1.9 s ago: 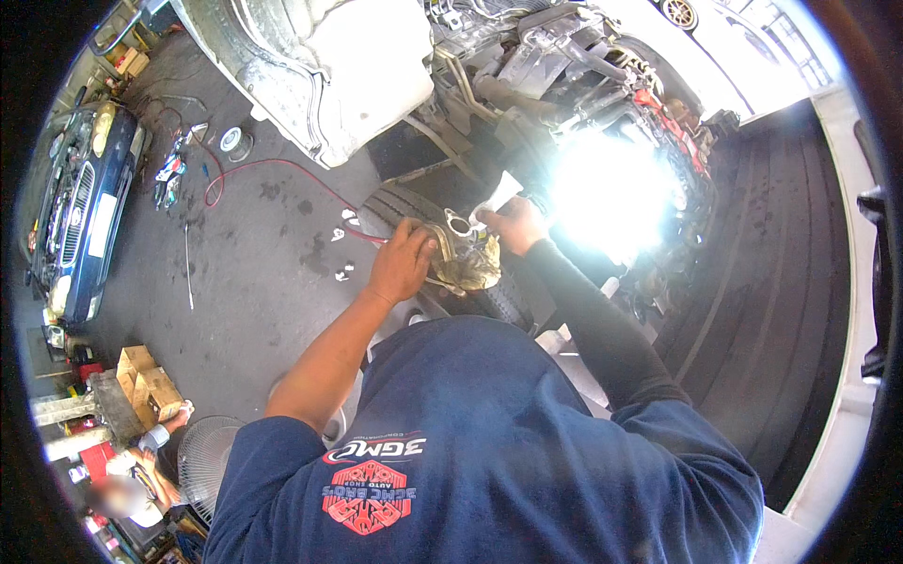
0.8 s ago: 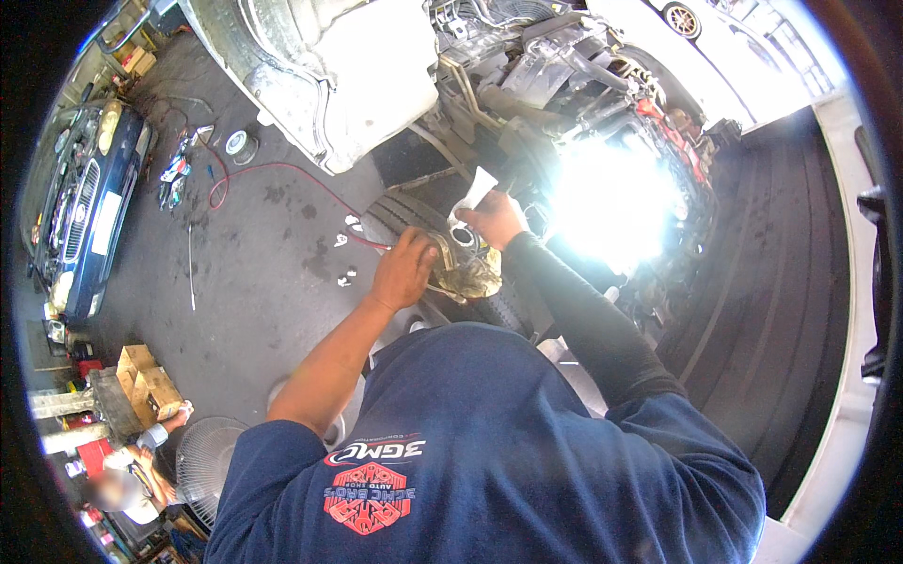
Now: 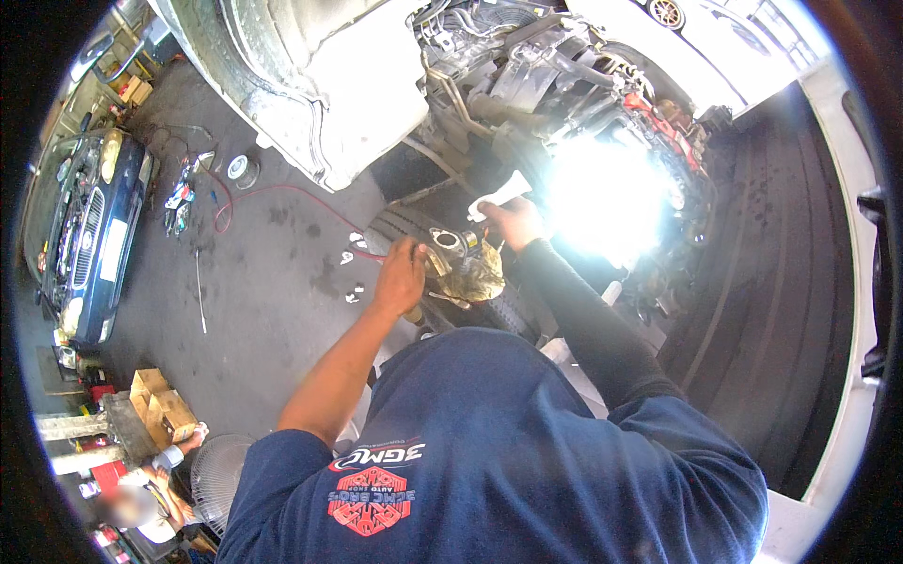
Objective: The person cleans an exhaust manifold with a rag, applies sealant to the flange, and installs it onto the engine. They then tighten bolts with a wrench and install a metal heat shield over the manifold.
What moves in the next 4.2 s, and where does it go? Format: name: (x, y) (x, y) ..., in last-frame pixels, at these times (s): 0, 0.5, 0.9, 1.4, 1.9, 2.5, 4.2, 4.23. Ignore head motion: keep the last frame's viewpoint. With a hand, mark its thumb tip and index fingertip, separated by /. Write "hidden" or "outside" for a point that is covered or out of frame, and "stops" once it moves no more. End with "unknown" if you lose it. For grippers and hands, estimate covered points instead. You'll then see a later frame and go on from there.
curved metal exhaust pipe with valve and flanges: (446, 262) (395, 228) (397, 181) (430, 164) (432, 230) (433, 245) (442, 263) (443, 263)
white sealant tube: (501, 195) (536, 211) (538, 169) (536, 61) (499, 97) (568, 105) (567, 177) (572, 175)
left hand: (423, 244)/(413, 242) (351, 186)/(371, 195) (350, 186)/(353, 193) (396, 190)/(409, 188) (397, 146)/(407, 154) (381, 126)/(421, 149) (386, 138)/(426, 157) (387, 138)/(428, 155)
right hand: (480, 207)/(487, 212) (542, 210)/(538, 210) (596, 166)/(568, 155) (576, 79)/(546, 80) (490, 89)/(469, 99) (509, 118)/(508, 97) (501, 191)/(511, 162) (504, 191)/(514, 162)

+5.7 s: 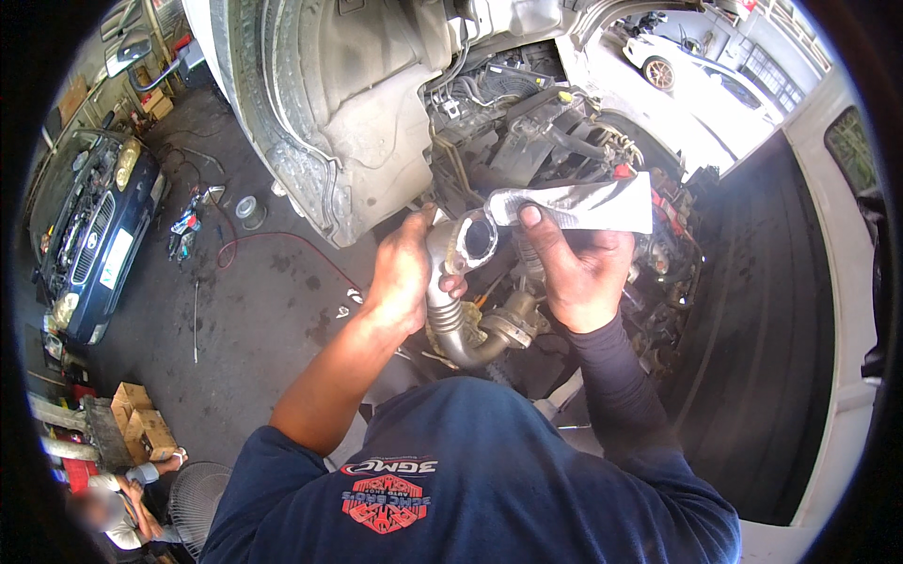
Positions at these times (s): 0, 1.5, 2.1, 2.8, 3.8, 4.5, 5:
curved metal exhaust pipe with valve and flanges: (456, 317) (446, 338) (416, 342) (385, 395) outside outside outside
white sealant tube: (571, 207) (553, 232) (487, 227) (389, 332) outside outside outside
left hand: (427, 209)/(461, 226) (419, 233)/(445, 252) (398, 259)/(423, 280) (340, 354)/(360, 347) outside outside outside
right hand: (522, 219)/(532, 198) (516, 238)/(520, 220) (467, 232)/(461, 237) (379, 346)/(373, 320) outside/(287, 551) outside outside

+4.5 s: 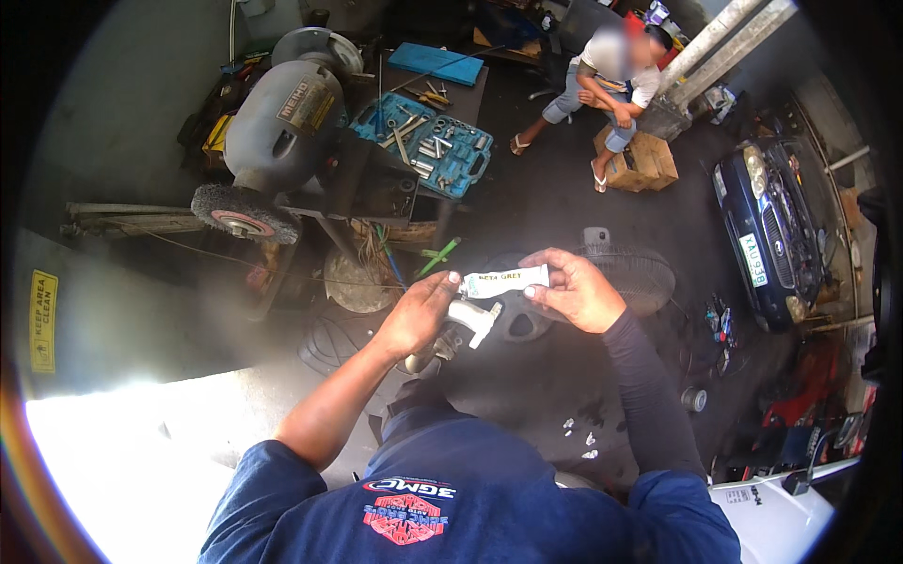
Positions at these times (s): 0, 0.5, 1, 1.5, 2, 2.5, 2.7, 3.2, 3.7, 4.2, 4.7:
curved metal exhaust pipe with valve and flanges: (449, 336) (447, 338) (438, 337) (387, 363) (488, 330) (625, 470) (623, 533) outside outside outside outside
white sealant tube: (505, 282) (500, 290) (487, 241) (437, 145) hidden hidden hidden hidden hidden hidden hidden
left hand: (453, 275)/(457, 297) (455, 280)/(457, 296) (421, 290)/(434, 295) (342, 333)/(353, 329) (450, 266)/(476, 273) (669, 427)/(668, 442) (673, 500)/(668, 513) outside outside outside outside
right hand: (527, 290)/(525, 279) (521, 262)/(517, 282) (509, 227)/(498, 241) (427, 143)/(455, 137) (551, 368)/(563, 359) (577, 505)/(605, 514) (586, 547)/(589, 559) outside outside outside outside

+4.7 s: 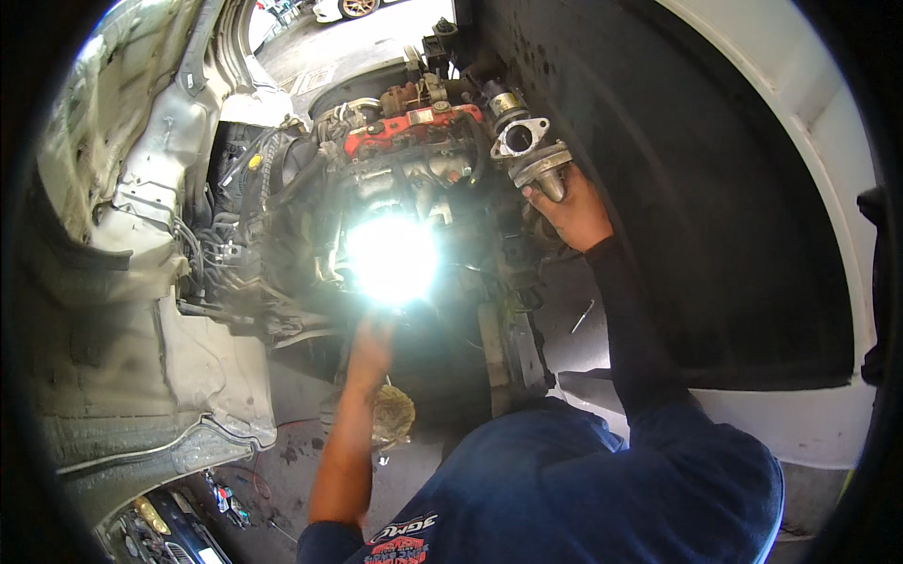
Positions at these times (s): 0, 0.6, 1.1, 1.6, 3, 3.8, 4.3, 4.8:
curved metal exhaust pipe with valve and flanges: (533, 155) (524, 153) (526, 144) (539, 120) (481, 172) (474, 185) stops
left hand: (391, 315)/(394, 309) (449, 132)/(433, 137) (505, 113)/(484, 108) (517, 134)/(502, 93) (427, 176)/(422, 169) stops
right hand: (528, 191)/(548, 167) (523, 206)/(534, 172) (516, 208)/(531, 170) (536, 140)/(538, 130) (503, 167)/(503, 175) (500, 180)/(501, 187) stops

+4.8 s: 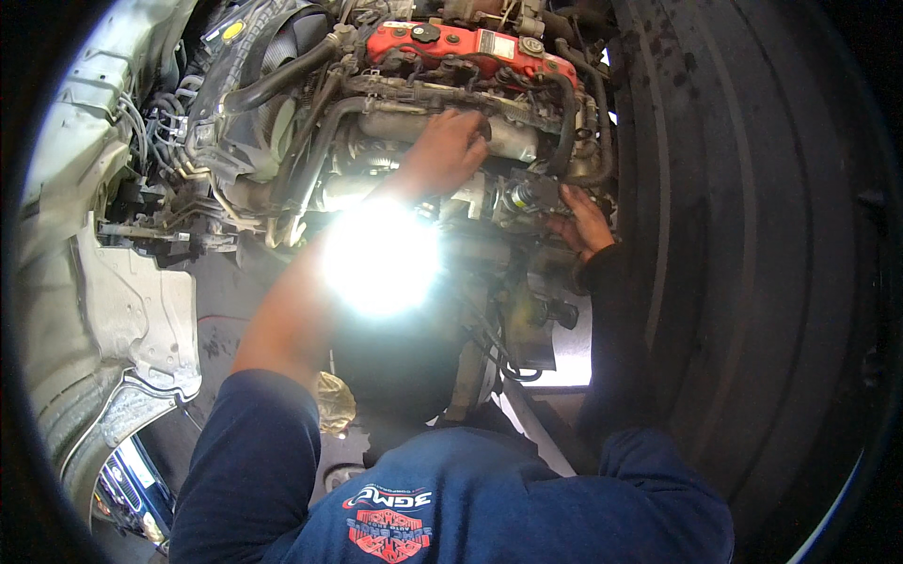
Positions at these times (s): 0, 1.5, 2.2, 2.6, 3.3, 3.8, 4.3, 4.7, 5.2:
left hand: (479, 142)/(478, 128) (487, 229)/(483, 174) (404, 457)/(422, 451) (441, 461)/(458, 460) (452, 499)/(452, 486) (452, 511)/(453, 491) (441, 509)/(439, 491) (417, 494)/(411, 475) (435, 508)/(432, 482)
right hand: (565, 185)/(554, 185) (595, 222)/(581, 223) (455, 494)/(461, 493) outside outside outside outside outside outside

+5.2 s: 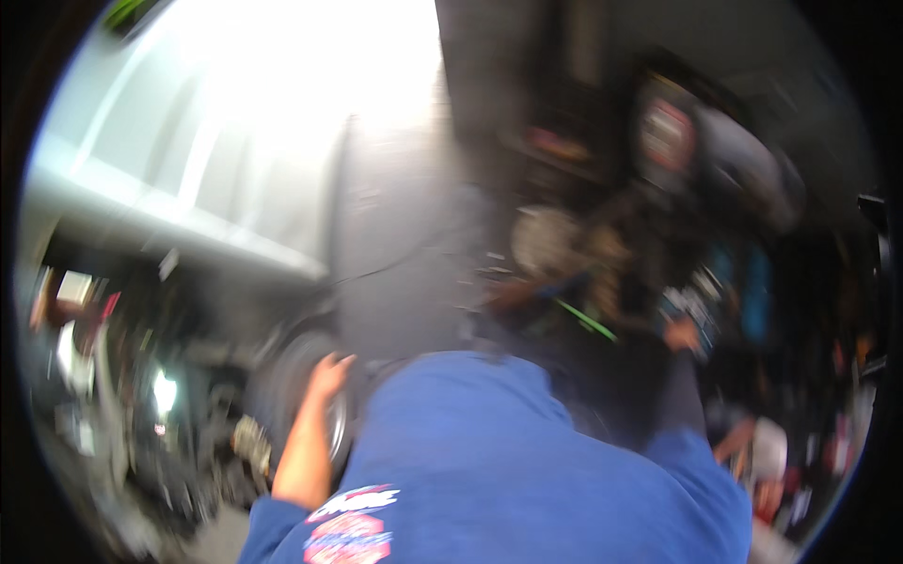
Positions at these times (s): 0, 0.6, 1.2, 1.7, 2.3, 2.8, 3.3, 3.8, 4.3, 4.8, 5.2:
handful of small bolts: hidden (664, 315) (669, 319) (674, 326) (633, 319) (416, 320) (279, 397) (229, 421) (209, 405) (204, 407) (197, 408)
left hand: (352, 363)/(339, 363) (332, 352)/(328, 351) (341, 341)/(336, 340) (344, 331)/(338, 329) (491, 287)/(495, 296) (412, 275)/(439, 300) (272, 366)/(287, 362) (234, 415)/(239, 420) (216, 408)/(217, 391) (205, 415)/(204, 393) (199, 413)/(196, 393)
right hand: (665, 320)/(672, 319) (656, 315)/(667, 313) (665, 311)/(666, 313) (683, 319)/(679, 318) (648, 317)/(637, 309) (433, 314)/(424, 310) (272, 405)/(261, 395) (217, 422)/(211, 417) (199, 405)/(201, 403) (198, 401)/(198, 402) (189, 403)/(189, 401)

